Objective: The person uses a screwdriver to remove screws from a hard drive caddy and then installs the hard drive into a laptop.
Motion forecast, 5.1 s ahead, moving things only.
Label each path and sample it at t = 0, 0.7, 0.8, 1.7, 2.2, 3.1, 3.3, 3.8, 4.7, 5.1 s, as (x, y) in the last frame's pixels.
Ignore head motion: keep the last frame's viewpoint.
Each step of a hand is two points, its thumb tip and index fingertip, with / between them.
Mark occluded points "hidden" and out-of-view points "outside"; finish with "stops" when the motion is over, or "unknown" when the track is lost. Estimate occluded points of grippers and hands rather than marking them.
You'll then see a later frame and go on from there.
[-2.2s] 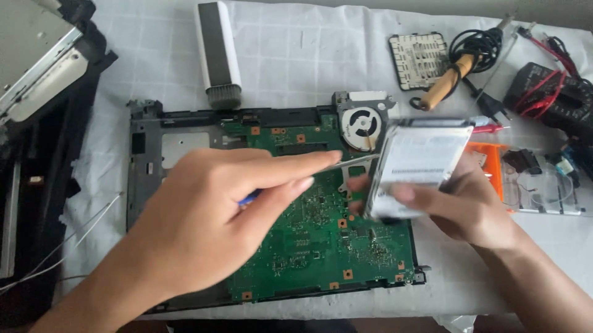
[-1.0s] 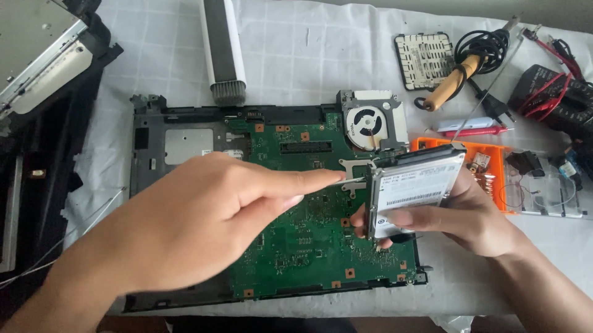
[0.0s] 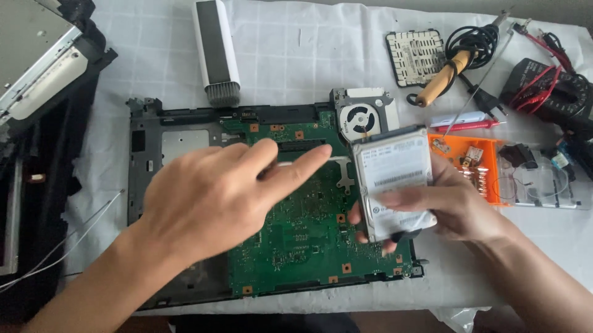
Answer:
blue-handled screwdriver: (292, 164) (299, 148) (307, 150) (294, 185) (288, 201) (299, 173) (297, 172) (348, 211) (362, 206) (344, 207)
hard drive in metal caddy: (395, 185) (424, 143) (379, 162) (364, 179) (371, 188) (372, 179) (369, 180) (398, 152) (397, 154) (414, 159)
left hand: (255, 156)/(326, 149) (268, 166)/(300, 134) (269, 167)/(299, 140) (264, 188)/(311, 152) (268, 208)/(290, 235) (231, 174)/(285, 170) (246, 166)/(285, 165) (298, 230)/(350, 190) (303, 227)/(362, 195) (306, 222)/(348, 201)
right hand: (387, 202)/(362, 174) (496, 111)/(395, 74) (392, 141)/(344, 121) (363, 171)/(340, 133) (360, 201)/(345, 168) (356, 180)/(343, 144) (353, 180)/(339, 145) (410, 118)/(358, 114) (406, 127)/(367, 115) (413, 150)/(409, 110)

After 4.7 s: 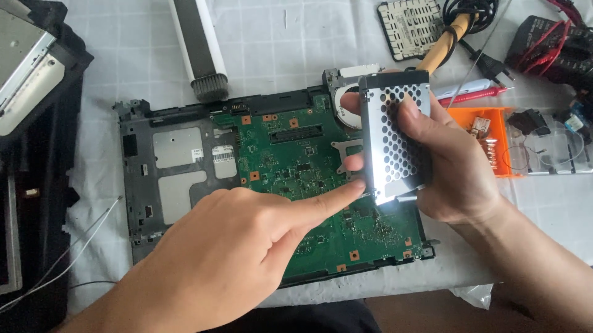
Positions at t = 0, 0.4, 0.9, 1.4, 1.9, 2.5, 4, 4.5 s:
blue-handled screwdriver: (361, 196) (344, 199) (335, 201) (298, 205) (261, 147) (259, 140) (229, 154) (229, 154)
hard drive in metal caddy: (396, 137) (414, 140) (402, 149) (402, 145) (393, 127) (366, 137) (150, 263) (145, 274)
left hand: (302, 224)/(362, 185) (305, 218)/(348, 191) (285, 210)/(330, 203) (295, 205)/(329, 191) (241, 159)/(290, 127) (239, 158)/(280, 122) (160, 313)/(114, 237) (145, 316)/(135, 261)
right hand: (403, 107)/(360, 97) (412, 132)/(405, 87) (399, 141)/(396, 105) (402, 120)/(389, 106) (410, 97)/(355, 90) (369, 150)/(356, 99) (309, 300)/(258, 246) (303, 290)/(250, 238)

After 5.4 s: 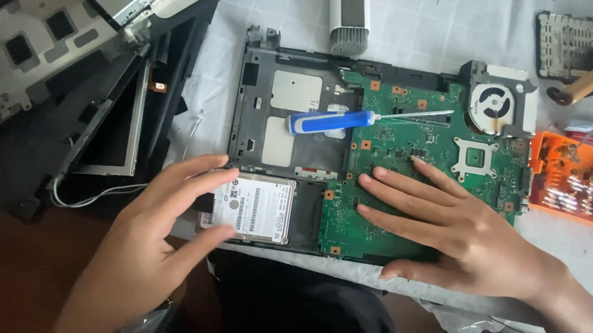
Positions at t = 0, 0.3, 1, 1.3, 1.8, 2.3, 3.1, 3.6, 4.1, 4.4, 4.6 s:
hard drive in metal caddy: (254, 210) (258, 209) (265, 210) (266, 209) (273, 211) stops
left hand: (228, 233)/(238, 175) (233, 221)/(235, 177) (243, 224)/(235, 174) (248, 224)/(234, 173) (259, 224)/(240, 187) (264, 224)/(247, 195) (251, 228)/(240, 181) (218, 193)/(217, 170) (213, 193)/(216, 171) (235, 191)/(240, 179) (233, 189)/(233, 183)
right hand: (383, 277)/(359, 208) (381, 275)/(359, 209) (347, 285)/(326, 223) (341, 286)/(327, 225) (343, 287)/(328, 229) (339, 275)/(327, 228) (349, 273)/(334, 229) (363, 242)/(351, 211) (365, 242)/(351, 210) (363, 238)/(350, 211) (366, 237)/(352, 208)

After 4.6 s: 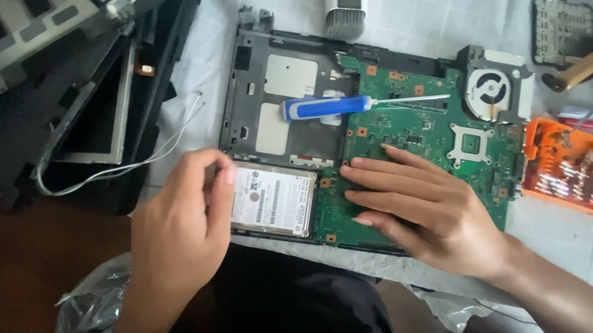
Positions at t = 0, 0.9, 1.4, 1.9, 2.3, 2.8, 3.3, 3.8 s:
left hand: (226, 176)/(226, 170) (228, 168)/(226, 157) (233, 167)/(239, 157) (244, 175)/(258, 161) (258, 186)/(249, 157) outside (154, 24)/outside (155, 30)/outside
right hand: (362, 223)/(348, 194) (363, 212)/(353, 187) (359, 210)/(348, 186) (360, 213)/(347, 188) (361, 215)/(347, 189) (376, 210)/(356, 189) (393, 204)/(378, 177) (418, 150)/(418, 97)

